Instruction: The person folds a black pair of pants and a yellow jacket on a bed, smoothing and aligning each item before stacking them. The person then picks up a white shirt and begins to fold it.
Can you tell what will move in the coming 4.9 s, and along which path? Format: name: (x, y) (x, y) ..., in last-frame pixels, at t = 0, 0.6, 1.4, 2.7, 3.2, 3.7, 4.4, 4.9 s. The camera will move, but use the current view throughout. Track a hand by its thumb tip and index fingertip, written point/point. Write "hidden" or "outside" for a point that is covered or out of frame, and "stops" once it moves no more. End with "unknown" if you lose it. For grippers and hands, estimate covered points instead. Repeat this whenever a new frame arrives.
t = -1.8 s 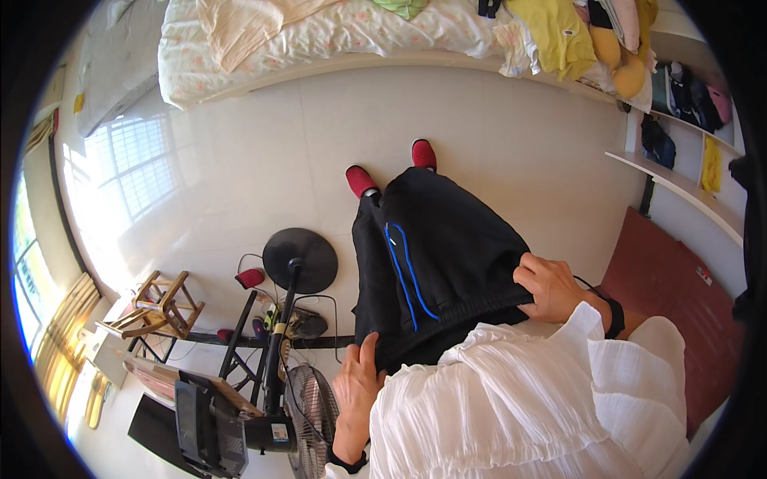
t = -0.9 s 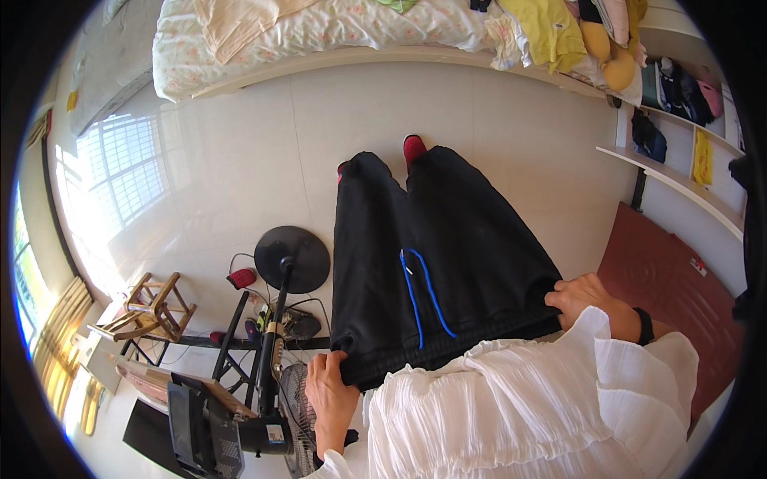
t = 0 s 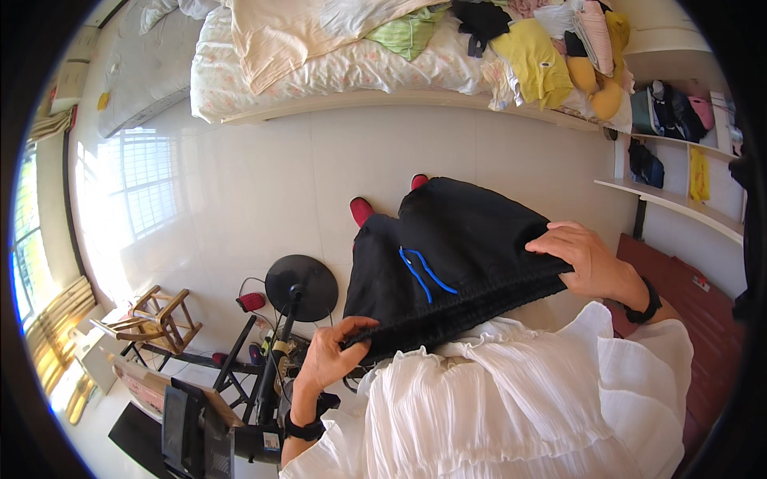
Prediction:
black pants with blue drawstring: (446, 266) (449, 194) (507, 98) (598, 161) (565, 153) (438, 98) (504, 107) (456, 75)
left hand: (365, 343)/(371, 323) (321, 248)/(293, 190) outside (411, 113)/(440, 129) (365, 115)/(391, 106) (279, 134)/(280, 109) (285, 162)/(271, 154) (286, 143)/(280, 145)
right hand: (563, 268)/(538, 252) (571, 106)/(535, 87) unknown

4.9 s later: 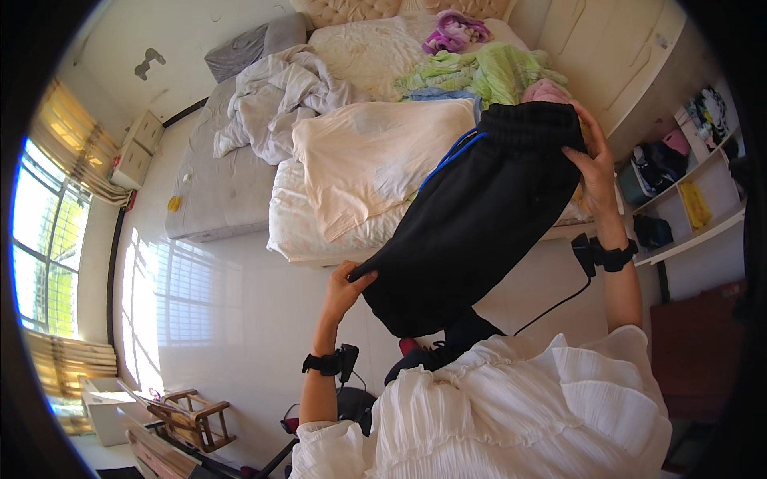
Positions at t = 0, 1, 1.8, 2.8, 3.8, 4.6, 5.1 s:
black pants with blue drawstring: (473, 222) (403, 126) (395, 157) (383, 135) (445, 38) (445, 165) (447, 153)
left hand: (373, 273)/(367, 275) (353, 132)/(349, 135) (349, 167)/(346, 173) (315, 121)/(327, 127) (359, 45)/(369, 43) (389, 207)/(387, 209) (443, 134)/(441, 129)
right hand: (564, 146)/(574, 104) (435, 64)/(441, 63) (419, 160)/(415, 165) (427, 116)/(424, 130) (501, 41)/(492, 48) (484, 203)/(491, 209) (480, 204)/(488, 207)

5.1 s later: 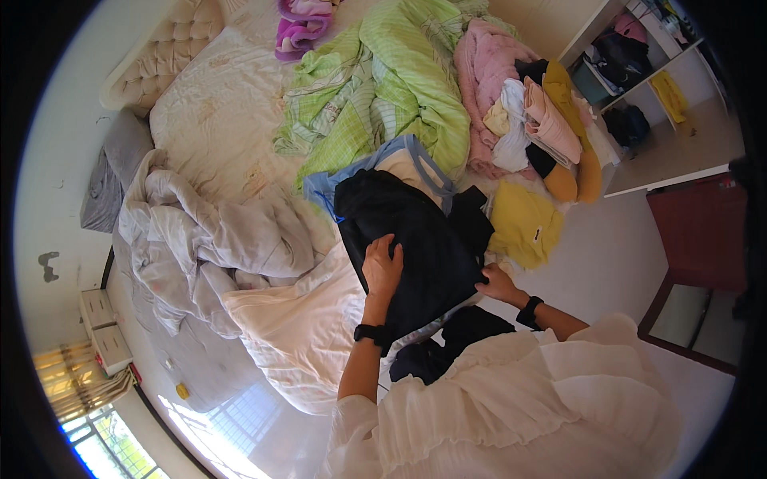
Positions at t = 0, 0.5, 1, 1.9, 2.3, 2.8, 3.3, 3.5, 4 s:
black pants with blue drawstring: (410, 251) (408, 242) (395, 229) (359, 208) (371, 212) (373, 210) (356, 229) (325, 299) (303, 430)
peach garment with blue trim: (314, 314) (314, 314) (314, 314) (314, 314) (314, 314) (314, 314) (314, 314) (314, 314) (360, 286)
left hand: (397, 248)/(390, 237) (427, 254)/(427, 246) (409, 236)/(423, 239) (366, 249)/(368, 253) (346, 249)/(358, 257) (349, 248)/(359, 258) (333, 263)/(346, 256) (315, 338)/(322, 328) (317, 462)/(320, 449)
right hand: (476, 285)/(483, 276) (476, 292)/(476, 293) (465, 197)/(463, 204) (381, 146)/(387, 134) (353, 212)/(344, 192) (418, 187)/(430, 190) (416, 198)/(411, 199) (377, 240)/(378, 247) (372, 296)/(371, 284)

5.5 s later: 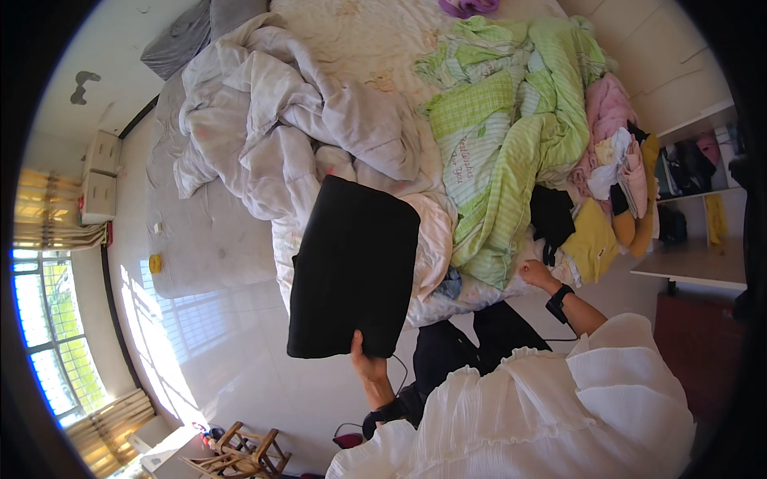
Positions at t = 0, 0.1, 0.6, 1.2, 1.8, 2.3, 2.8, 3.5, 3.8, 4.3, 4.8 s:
black pants with blue drawstring: (354, 269) (391, 265) (404, 268) (427, 271) stops
black bra: (550, 217) (550, 217) (550, 217) (551, 210) (548, 239) (559, 244) (670, 217) (658, 188) (663, 163) (663, 162) (665, 150)
left hand: (358, 334)/(362, 317) (397, 313)/(401, 305) (417, 312)/(404, 301) (490, 254)/(481, 243) (533, 282)/(536, 284) (530, 277)/(525, 260) (629, 236)/(631, 216) (690, 160)/(682, 163) (704, 139)/(697, 139) (694, 124)/(689, 125) (689, 110)/(681, 108)
right hand: (519, 271)/(522, 274) (523, 287)/(524, 291) (520, 296)/(518, 295) (552, 238)/(555, 245) (555, 268)/(552, 278) (585, 267)/(582, 257) (722, 201)/(720, 184) (692, 177)/(690, 155) (681, 174)/(705, 134) (691, 161)/(714, 135) (701, 165)/(707, 137)

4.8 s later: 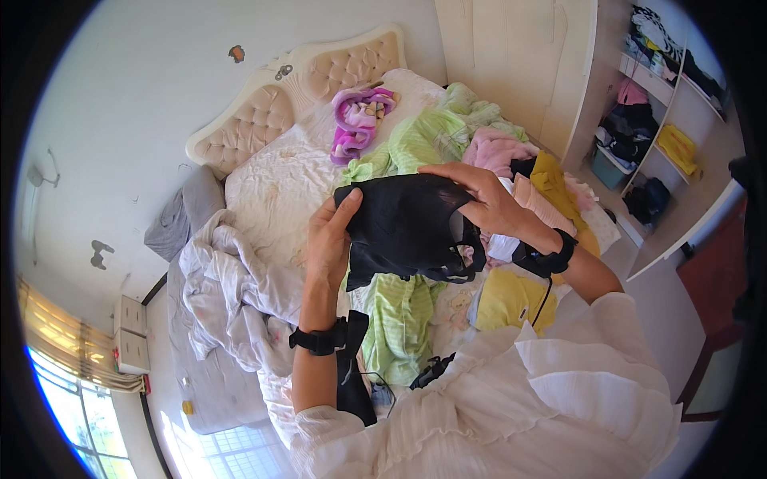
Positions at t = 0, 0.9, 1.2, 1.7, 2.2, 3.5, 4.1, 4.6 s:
black bra: (407, 228) (394, 214) (374, 238) (412, 268) (437, 262) (335, 387) (353, 389) (349, 395)
left hand: (355, 194)/(366, 191) (331, 180)/(345, 179) (316, 200)/(334, 200) (333, 258)/(370, 247) (427, 344)/(435, 333) (325, 408)/(331, 400) (339, 399)/(333, 400) (324, 404)/(316, 403)
right hand: (456, 199)/(426, 171) (415, 259)/(443, 145) (406, 236)/(392, 169) (425, 248)/(404, 204) (420, 205)/(419, 190) (424, 382)/(415, 375) (441, 399)/(440, 391) (479, 383)/(481, 378)

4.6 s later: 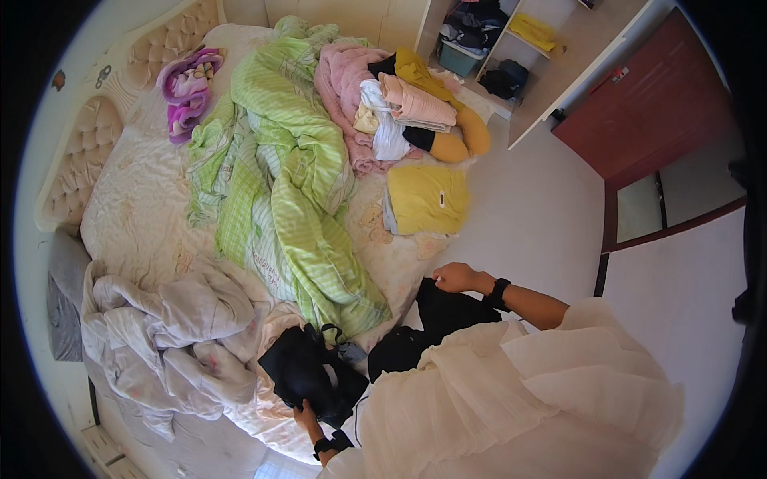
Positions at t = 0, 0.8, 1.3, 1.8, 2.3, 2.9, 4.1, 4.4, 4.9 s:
yellow jacket: (428, 199) (427, 191) (395, 223) (367, 252) (331, 256) (344, 285) (337, 257) (321, 299) (346, 252)
folded bluish-white shirt: (388, 213) (388, 213) (388, 213) (388, 213) (388, 213) (388, 213) (388, 213) (416, 212) (410, 225)
left hand: (305, 399)/(297, 403) (378, 245)/(372, 247) (344, 265)/(348, 262) (334, 282)/(335, 275) (295, 263)/(299, 263) (334, 369)/(330, 359) (279, 338)/(269, 329) (252, 413)/(231, 404) (264, 303)/(237, 296)
right hand: (439, 284)/(436, 279) (431, 203)/(430, 204) (422, 208)/(417, 200) (388, 205)/(388, 209) (364, 229)/(353, 221) (420, 238)/(421, 237) (436, 173)/(434, 162) (429, 204)/(427, 188) (429, 218)/(425, 205)

